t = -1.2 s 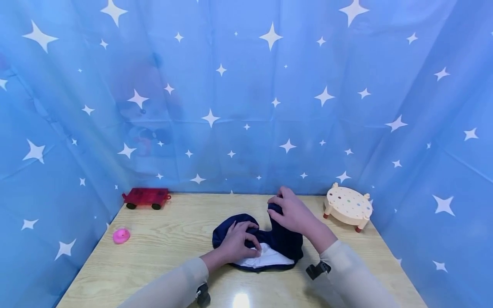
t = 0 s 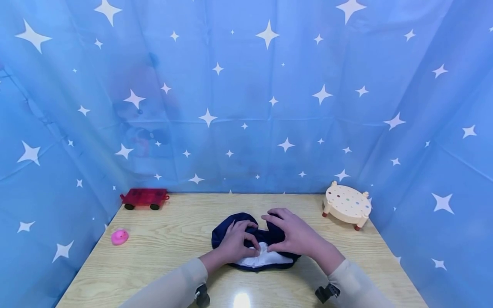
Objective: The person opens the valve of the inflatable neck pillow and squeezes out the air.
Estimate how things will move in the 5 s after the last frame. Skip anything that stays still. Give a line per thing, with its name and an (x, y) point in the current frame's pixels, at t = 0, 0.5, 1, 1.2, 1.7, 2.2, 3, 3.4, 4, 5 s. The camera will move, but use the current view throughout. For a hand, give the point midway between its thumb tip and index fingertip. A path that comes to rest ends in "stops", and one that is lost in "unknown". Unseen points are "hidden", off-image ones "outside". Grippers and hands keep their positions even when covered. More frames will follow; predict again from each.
right hand: (270, 233) (274, 234) (276, 235) (276, 236) (276, 236) (277, 238) (277, 239) (275, 241) (272, 244) (271, 245)

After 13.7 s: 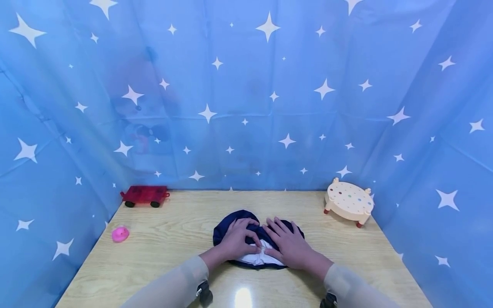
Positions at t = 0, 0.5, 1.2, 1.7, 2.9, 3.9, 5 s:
left hand: (267, 249) (266, 249) (267, 250) (267, 250) (263, 233) unknown
right hand: (270, 238) (268, 241) (267, 244) (268, 246) (264, 249) stops

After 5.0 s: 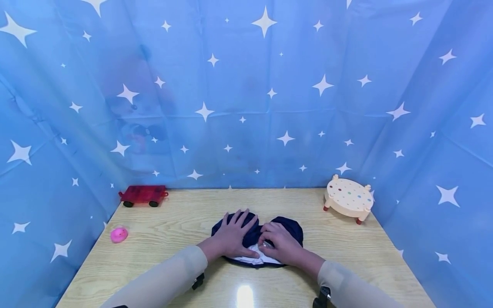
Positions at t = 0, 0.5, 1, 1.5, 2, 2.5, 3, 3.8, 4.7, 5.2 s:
navy inflatable neck pillow: (257, 240) (257, 240) (259, 238) (259, 238) (263, 229) (259, 222) (258, 225) (257, 226) (258, 231) (258, 243)
right hand: (266, 248) (264, 245) (291, 223) (291, 223) (308, 215) (315, 207) (291, 211) (294, 216) (285, 225) (279, 248)

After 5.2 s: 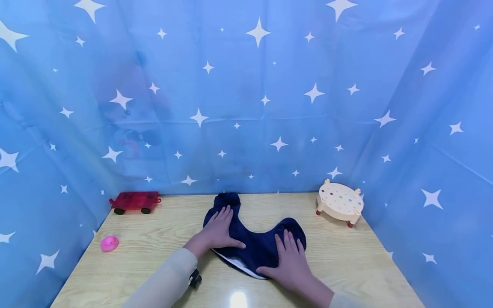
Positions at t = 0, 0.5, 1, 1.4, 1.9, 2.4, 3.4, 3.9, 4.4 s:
navy inflatable neck pillow: (253, 247) (244, 246) (238, 243) (236, 244) (237, 241) (236, 226) (247, 231) (249, 212) (248, 212)
left hand: (245, 227) (255, 235) (251, 245) (249, 246) (255, 264) (239, 255) (237, 240) (243, 222) (240, 221)
right hand: (274, 252) (283, 248) (272, 272) (260, 286) (259, 215) (272, 221) (264, 241) (267, 221) (268, 219)

